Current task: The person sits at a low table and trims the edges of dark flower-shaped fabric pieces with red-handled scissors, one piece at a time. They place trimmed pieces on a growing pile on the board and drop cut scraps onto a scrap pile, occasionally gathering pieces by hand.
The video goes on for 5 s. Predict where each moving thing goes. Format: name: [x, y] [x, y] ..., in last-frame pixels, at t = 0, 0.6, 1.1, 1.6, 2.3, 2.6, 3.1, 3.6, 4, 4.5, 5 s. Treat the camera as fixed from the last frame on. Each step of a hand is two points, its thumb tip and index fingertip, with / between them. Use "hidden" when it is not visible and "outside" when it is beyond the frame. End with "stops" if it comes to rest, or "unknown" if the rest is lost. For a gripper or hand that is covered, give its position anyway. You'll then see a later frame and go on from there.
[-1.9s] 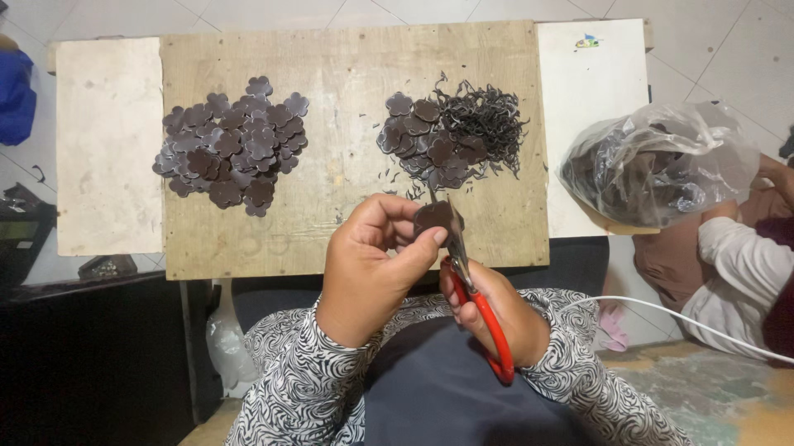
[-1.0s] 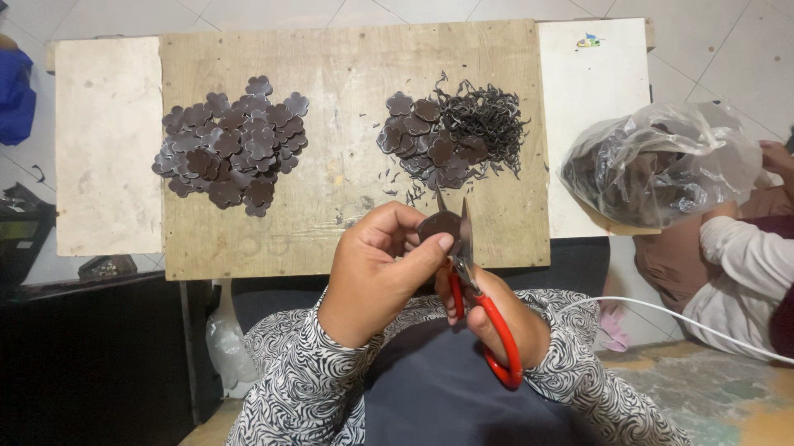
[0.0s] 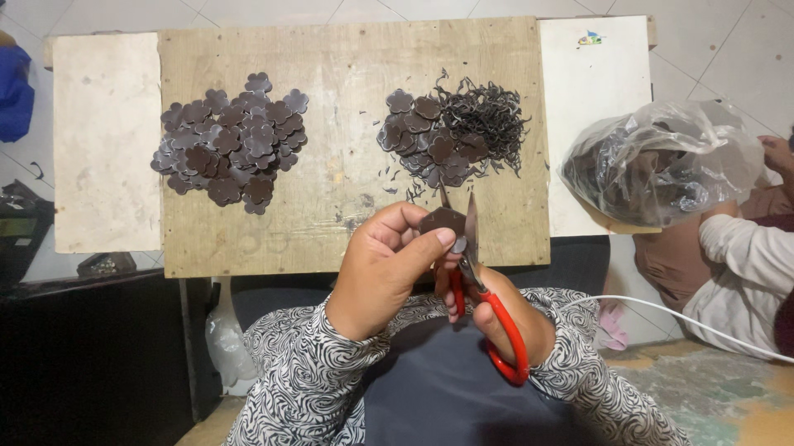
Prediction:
red-handled scissors: [471, 280] [472, 278] [470, 279] [473, 277] [475, 275] [478, 275] [479, 272] [480, 269] [479, 268] [475, 266] [473, 264]
dark brown flower-shaped fabric piece: [443, 228] [440, 227] [443, 231] [447, 232] [446, 232] [452, 231] [456, 230] [454, 227] [447, 223] [434, 218] [427, 209]
left hand: [441, 234]/[441, 239] [444, 234]/[443, 237] [447, 236]/[445, 234] [447, 240]/[448, 240] [449, 236]/[445, 239] [450, 235]/[451, 240] [455, 234]/[454, 241] [456, 230]/[454, 237] [445, 227]/[448, 227] [436, 221]/[437, 222] [433, 217]/[436, 214]
right hand: [484, 309]/[440, 289] [483, 305]/[444, 294] [485, 310]/[445, 292] [481, 303]/[444, 283] [486, 301]/[444, 283] [491, 302]/[452, 294] [487, 292]/[453, 291] [480, 284]/[457, 286] [479, 288]/[460, 290] [471, 285]/[465, 293] [471, 282]/[463, 292]

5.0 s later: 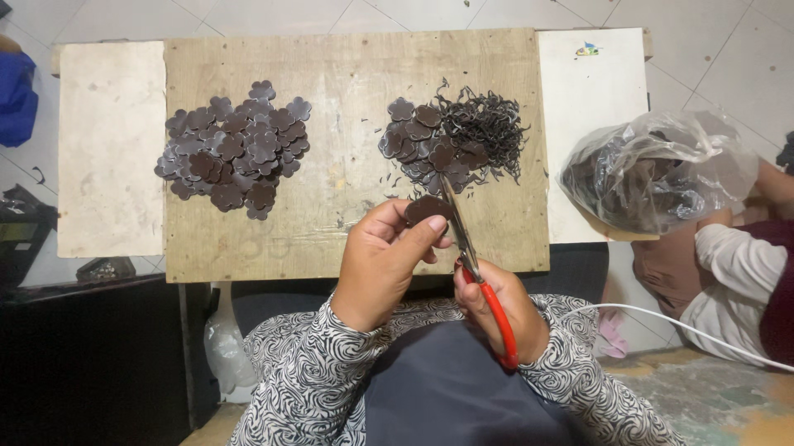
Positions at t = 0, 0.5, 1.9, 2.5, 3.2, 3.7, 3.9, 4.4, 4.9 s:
red-handled scissors: [473, 270] [467, 276] [466, 280] [461, 282] [470, 284] [471, 284] stops
dark brown flower-shaped fabric piece: [428, 216] [421, 222] [426, 227] [421, 223] [430, 227] [443, 231] [443, 228] [448, 237] [448, 241]
left hand: [434, 224]/[437, 221] [429, 225]/[429, 222] [432, 234]/[429, 240] [423, 234]/[425, 228] [436, 237]/[431, 235] [448, 241]/[443, 239] [445, 229]/[439, 221] [445, 241]/[444, 237] [448, 245]/[447, 241]
right hand: [471, 288]/[463, 298] [465, 302]/[443, 287] [462, 300]/[440, 289] [461, 304]/[451, 303] [473, 308]/[455, 303] [481, 313]/[452, 298] [483, 309]/[451, 291] [487, 314]/[442, 290] [486, 309]/[459, 302]

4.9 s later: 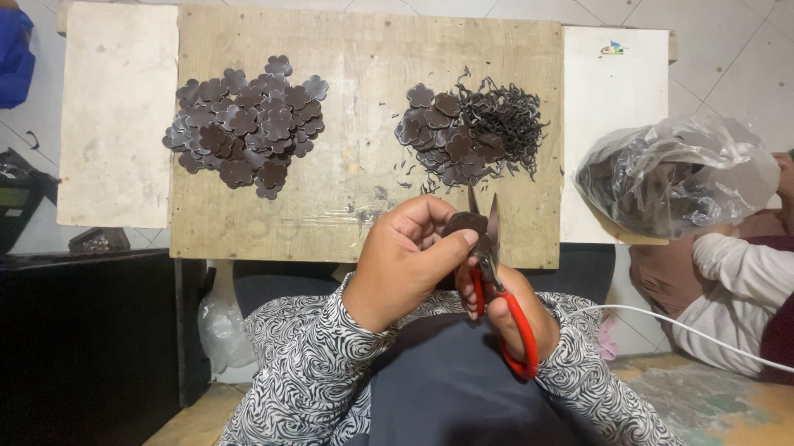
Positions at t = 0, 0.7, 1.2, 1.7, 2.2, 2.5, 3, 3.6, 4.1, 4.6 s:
dark brown flower-shaped fabric piece: [466, 232] [472, 237] [472, 233] [461, 228] [447, 217] [438, 210] [443, 215] [450, 211] [444, 216] [442, 215]
left hand: [467, 236]/[465, 232] [473, 242]/[472, 244] [472, 235]/[472, 238] [463, 228]/[463, 224] [455, 225]/[451, 215] [443, 217]/[444, 211] [452, 221]/[449, 221] [457, 214]/[459, 211] [450, 228]/[441, 201] [450, 227]/[437, 199]
right hand: [502, 302]/[469, 295] [506, 307]/[463, 292] [496, 294]/[468, 288] [490, 291]/[467, 290] [482, 284]/[470, 293] [486, 295]/[459, 283] [481, 297]/[452, 280] [480, 283]/[463, 288] [483, 302]/[457, 288] [479, 298]/[465, 293]

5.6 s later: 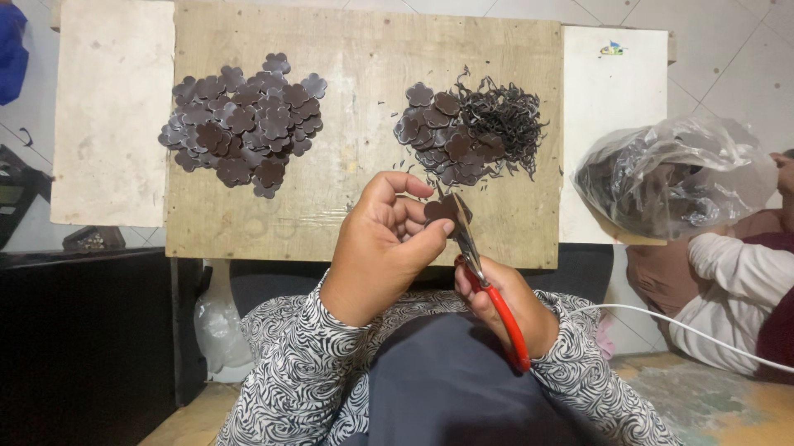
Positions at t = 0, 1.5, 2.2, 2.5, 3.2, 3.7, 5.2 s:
dark brown flower-shaped fabric piece: [447, 214] [455, 227] [465, 228] [461, 226] [454, 222] [442, 213] [434, 222]
left hand: [446, 227]/[429, 195] [456, 233]/[450, 227] [467, 232]/[462, 236] [463, 233]/[456, 237] [456, 226]/[452, 226] [443, 214]/[445, 211] [440, 223]/[435, 225]
right hand: [478, 299]/[467, 295] [494, 305]/[447, 278] [498, 306]/[456, 293] [495, 293]/[460, 293] [484, 287]/[471, 297] [478, 285]/[474, 298] [478, 293]/[461, 296]

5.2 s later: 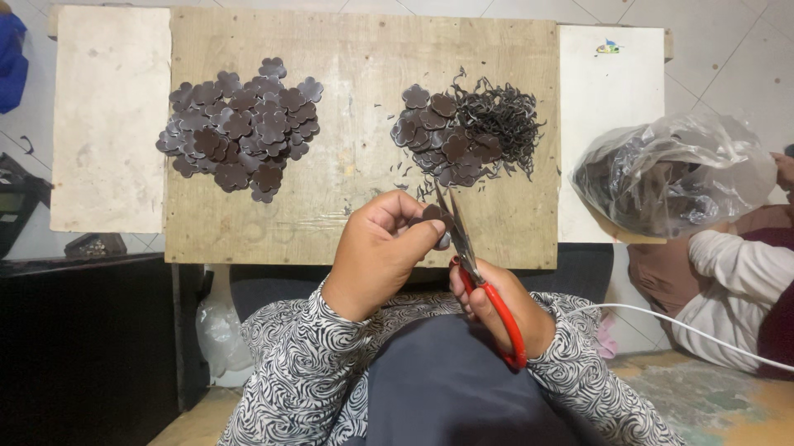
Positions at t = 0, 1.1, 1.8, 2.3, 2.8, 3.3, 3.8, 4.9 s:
dark brown flower-shaped fabric piece: [432, 224] [428, 214] [443, 213] [438, 210] [437, 211] [438, 210] [443, 213] [453, 231]
left hand: [438, 225]/[433, 227] [435, 220]/[434, 212] [451, 219]/[441, 210] [445, 221]/[434, 208] [433, 221]/[418, 195] [433, 220]/[414, 190] [436, 224]/[418, 194] [451, 234]/[450, 236]
right hand: [476, 295]/[460, 297] [471, 305]/[450, 289] [472, 295]/[452, 285] [472, 295]/[464, 293] [472, 299]/[463, 296] [472, 292]/[465, 298] [476, 298]/[462, 296] [488, 298]/[443, 281]

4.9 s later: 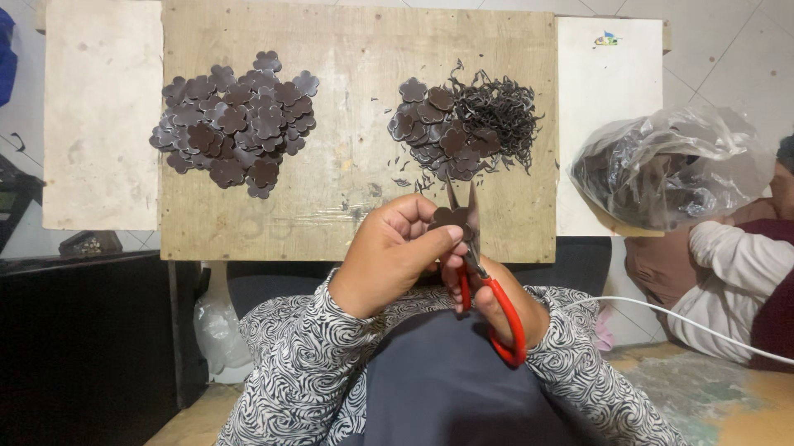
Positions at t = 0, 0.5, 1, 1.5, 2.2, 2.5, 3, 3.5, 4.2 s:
red-handled scissors: [476, 269] [476, 267] [478, 265] [476, 261] [471, 260] [468, 258] [477, 214] [513, 195] [546, 189]
dark brown flower-shaped fabric piece: [452, 225] [453, 225] [452, 223] [444, 215] [429, 207] [421, 203] [412, 196] hidden hidden
left hand: [450, 228]/[448, 231] [457, 232]/[455, 239] [454, 231]/[448, 240] [443, 222]/[437, 226] [428, 213]/[425, 215] [421, 206]/[420, 206] [413, 202]/[415, 192] [279, 150]/[217, 136] [443, 146]/[416, 98]
right hand: [487, 292]/[442, 276] [487, 287]/[451, 280] [477, 280]/[461, 286] [475, 276]/[468, 289] [469, 277]/[465, 293] [464, 275]/[461, 293] [471, 226]/[461, 236] [495, 206]/[494, 226] [523, 192]/[518, 212]

